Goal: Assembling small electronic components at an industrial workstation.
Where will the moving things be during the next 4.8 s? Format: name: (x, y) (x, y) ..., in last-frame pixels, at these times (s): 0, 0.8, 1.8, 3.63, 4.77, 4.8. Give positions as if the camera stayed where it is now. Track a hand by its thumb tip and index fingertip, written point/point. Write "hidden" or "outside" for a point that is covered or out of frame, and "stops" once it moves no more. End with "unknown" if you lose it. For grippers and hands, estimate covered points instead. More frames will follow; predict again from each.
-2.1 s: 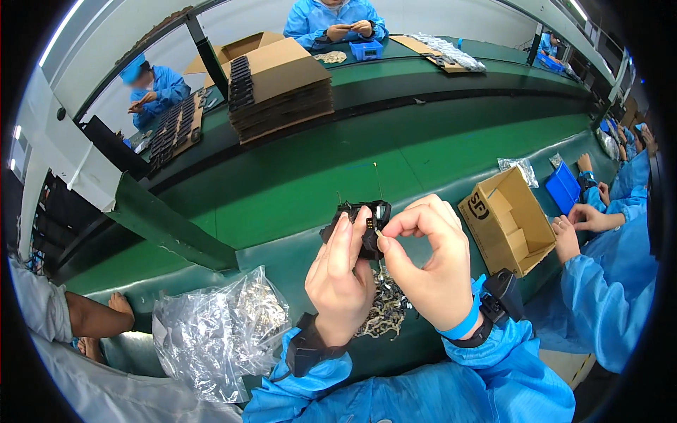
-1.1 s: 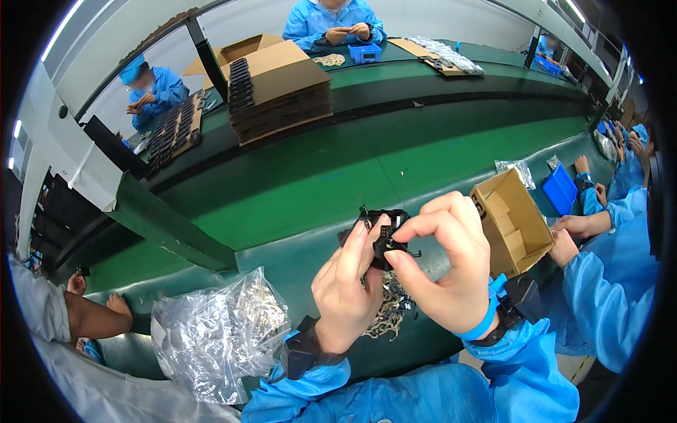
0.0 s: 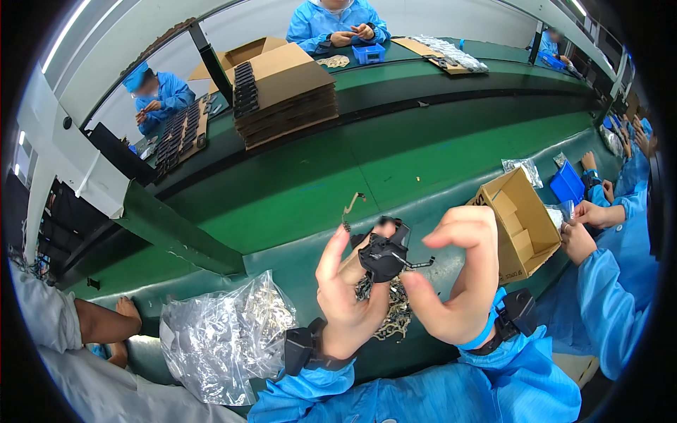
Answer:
black plastic housing with ribbon lead: (383, 252) (378, 208) (352, 180) (304, 198) (269, 218) (268, 220)
small gold flex cable: (351, 207) (348, 196) (290, 226) (336, 244) (311, 241) (310, 241)
left hand: (385, 267)/(348, 227) (381, 267)/(344, 212) (315, 252)/(286, 233) (329, 249)/(327, 244) (316, 250)/(303, 247) (317, 250)/(303, 246)
right hand: (410, 270)/(432, 240) (376, 226)/(385, 200) (361, 183)/(358, 169) (406, 201)/(405, 202) (290, 214)/(291, 208) (291, 216)/(291, 210)

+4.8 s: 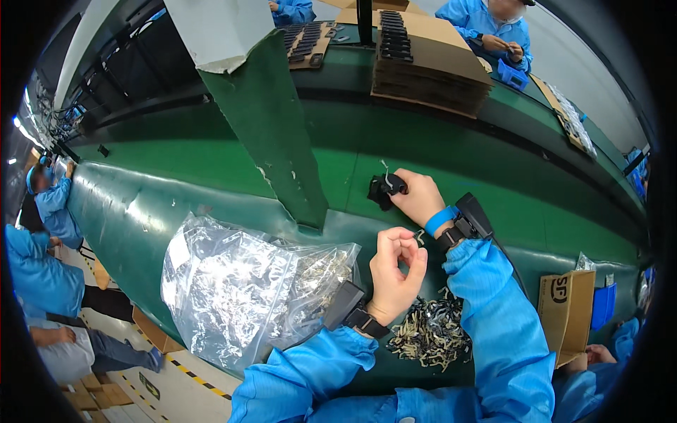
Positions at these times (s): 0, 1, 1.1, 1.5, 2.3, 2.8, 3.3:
black plastic housing with ribbon lead: (386, 188) (368, 195) (368, 195) (368, 195) (368, 195) (368, 195) hidden
small gold flex cable: (419, 236) (429, 251) (427, 252) (417, 254) (414, 250) (412, 254) (437, 248)
left hand: (420, 248)/(408, 237) (424, 245)/(421, 244) (420, 245)/(419, 243) (409, 243)/(409, 244) (407, 238)/(404, 244) (408, 243)/(404, 247) (434, 253)/(430, 243)
right hand: (393, 191)/(395, 184) (501, 245)/(501, 243) (501, 243)/(499, 243) (495, 246)/(494, 242) (493, 245)/(491, 244) (492, 244)/(491, 242) (502, 244)/(499, 246)

